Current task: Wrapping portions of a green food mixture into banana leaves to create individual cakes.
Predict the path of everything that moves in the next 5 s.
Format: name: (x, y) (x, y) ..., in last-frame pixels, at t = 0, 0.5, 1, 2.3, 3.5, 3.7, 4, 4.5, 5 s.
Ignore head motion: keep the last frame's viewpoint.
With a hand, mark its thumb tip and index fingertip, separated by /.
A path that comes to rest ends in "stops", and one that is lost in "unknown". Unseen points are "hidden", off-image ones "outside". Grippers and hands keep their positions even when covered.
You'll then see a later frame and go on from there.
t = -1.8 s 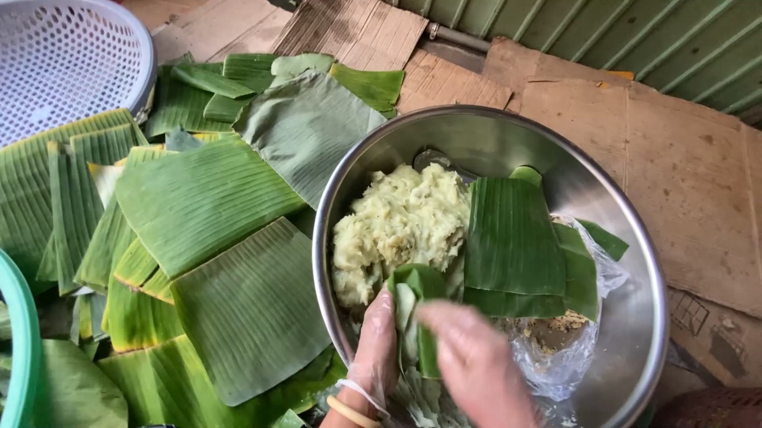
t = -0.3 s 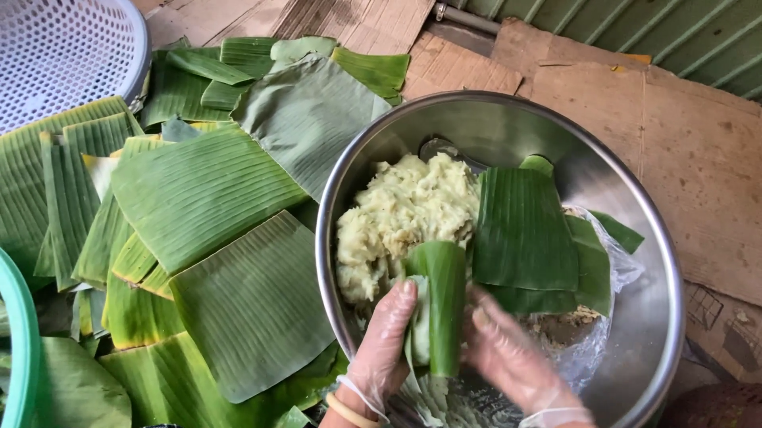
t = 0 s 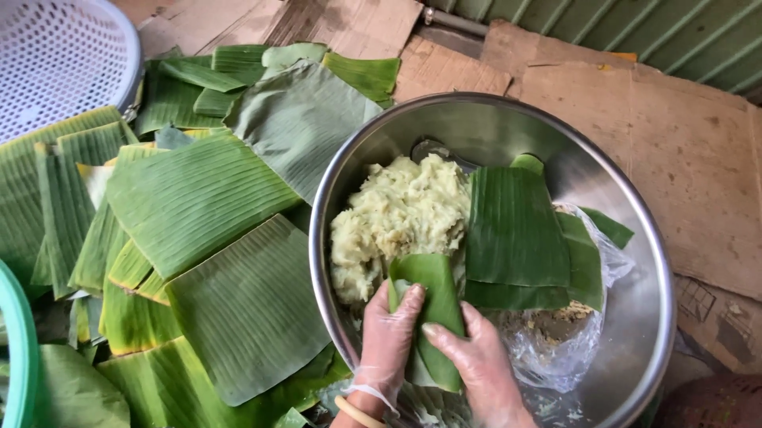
banana leaf wrap with green dough: (429, 316) (444, 302) (425, 305) (403, 319) hidden hidden hidden hidden hidden
left hand: (421, 293)/(422, 291) (435, 305)/(425, 266) (423, 301)/(433, 288) (394, 281)/(407, 297) unknown
right hand: (430, 335)/(428, 307) (439, 331)/(441, 330) (430, 331)/(429, 317) (402, 350)/(406, 312) (411, 382)/(408, 366) (401, 370)/(399, 337) (403, 284)/(402, 287) (400, 368)/(402, 377) (438, 411)/(438, 396)

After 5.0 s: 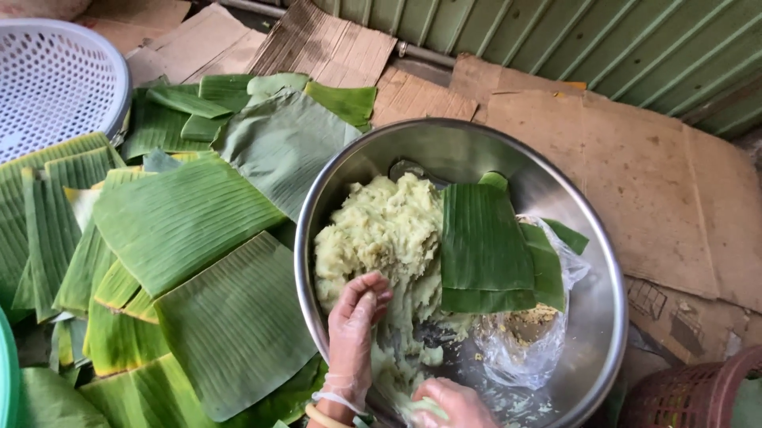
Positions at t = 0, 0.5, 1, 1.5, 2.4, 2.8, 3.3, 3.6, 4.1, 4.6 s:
portion of pale green dough: (426, 409) (398, 329) (395, 327) (381, 322) (382, 326) (390, 320) (379, 315) (396, 317) (378, 334) (393, 349)
left hand: (373, 299)/(378, 276) (390, 303)/(410, 282) (403, 311)/(407, 291) (368, 295)/(388, 289) (350, 293)/(390, 280) (354, 290)/(396, 276) (353, 292)/(386, 277) (373, 299)/(395, 273) (364, 302)/(392, 279) (394, 313)/(396, 277)
right hand: (421, 418)/(421, 404) (394, 352)/(393, 303) (505, 332)/(495, 326) (517, 343)/(512, 328) (484, 342)/(481, 346) (435, 329)/(428, 319) (388, 339)/(383, 330) (398, 328)/(403, 273) (361, 344)/(368, 303) (400, 363)/(400, 347)

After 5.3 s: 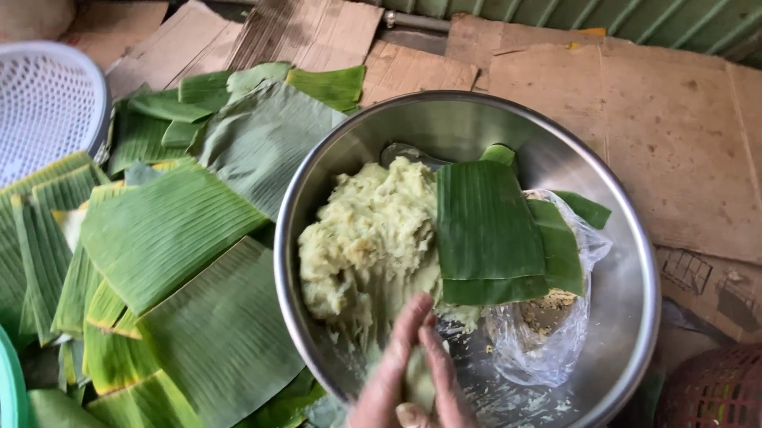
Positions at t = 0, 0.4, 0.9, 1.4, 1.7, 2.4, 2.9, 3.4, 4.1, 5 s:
dark green banana leaf strip: (494, 290) (494, 290) (494, 290) (478, 260) (492, 321) (375, 308) (373, 318) (381, 306) (378, 304) (396, 311)
portion of pale green dough: (418, 378) (502, 367) (481, 377) (498, 362) (466, 357) (393, 346) (460, 339) (380, 344) (371, 323) (382, 342)
left hand: (402, 343)/(420, 292) (442, 298)/(446, 292) (435, 283)/(435, 285) (461, 280)/(463, 269) (431, 372)/(429, 387) (353, 319)/(385, 314) (343, 318)/(357, 307) (342, 307)/(377, 306) (345, 302)/(377, 322) (343, 305)/(386, 298)
right hand: (405, 396)/(422, 333) (510, 360)/(508, 333) (488, 366)/(482, 336) (501, 389)/(517, 325) (472, 373)/(476, 336) (403, 367)/(384, 329) (470, 348)/(473, 303) (402, 358)/(394, 311) (384, 389)/(369, 347) (407, 398)/(389, 364)

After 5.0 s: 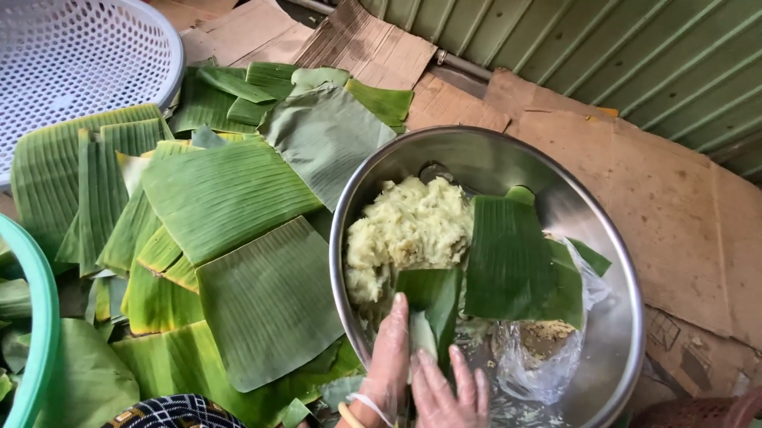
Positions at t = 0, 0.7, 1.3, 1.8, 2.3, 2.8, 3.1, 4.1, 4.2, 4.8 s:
dark green banana leaf strip: (431, 315) (412, 304) (428, 320) (433, 324) (436, 327) (441, 332) (449, 335) (455, 336) stops
portion of pale green dough: (421, 338) (413, 326) (421, 344) (424, 345) (429, 348) (429, 344) (435, 346) hidden hidden hidden
left hand: (397, 297)/(425, 301) (395, 298)/(417, 320) (416, 303)/(427, 314) (419, 305)/(426, 325) (430, 310)/(438, 320) (437, 319)/(440, 312) (437, 313)/(445, 313) (435, 317)/(441, 312) (438, 316)/(443, 310) (442, 332)/(436, 296)
right hand: (422, 398)/(414, 363) (421, 407)/(407, 357) (436, 374)/(449, 330) (434, 380)/(438, 365) (437, 380)/(439, 357) (435, 386)/(438, 357) (436, 381)/(444, 347) (445, 384)/(441, 375) (443, 385)/(443, 373) (451, 368)/(445, 355)

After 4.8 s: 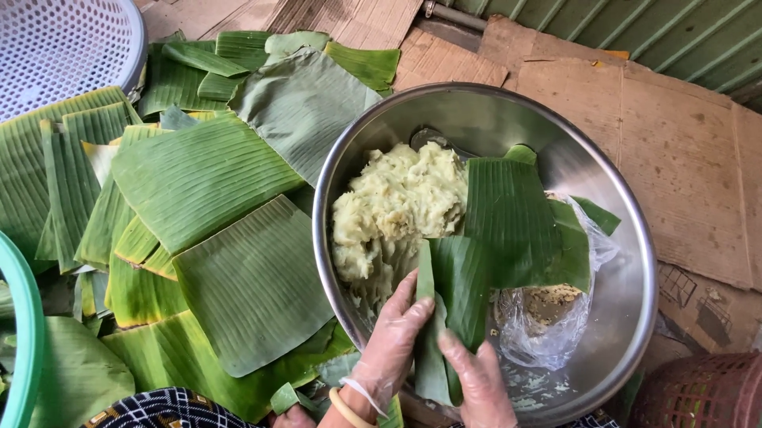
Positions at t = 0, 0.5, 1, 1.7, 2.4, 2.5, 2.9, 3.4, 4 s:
dark green banana leaf strip: (452, 311) (443, 307) (423, 310) (401, 292) (405, 314) (412, 316) (380, 354) hidden hidden
left hand: (431, 307)/(426, 268) (441, 313)/(445, 293) (426, 298)/(434, 296) (401, 282)/(421, 287) (398, 290)/(419, 306) (407, 301)/(428, 306) (354, 320)/(369, 319) unknown
right hand: (444, 342)/(440, 327) (439, 344)/(438, 328) (436, 337)/(423, 340) (411, 343)/(418, 309) (420, 353)/(408, 333) (430, 352)/(409, 335) (411, 373)/(415, 350) (409, 352)/(427, 374) (393, 341)/(377, 332)

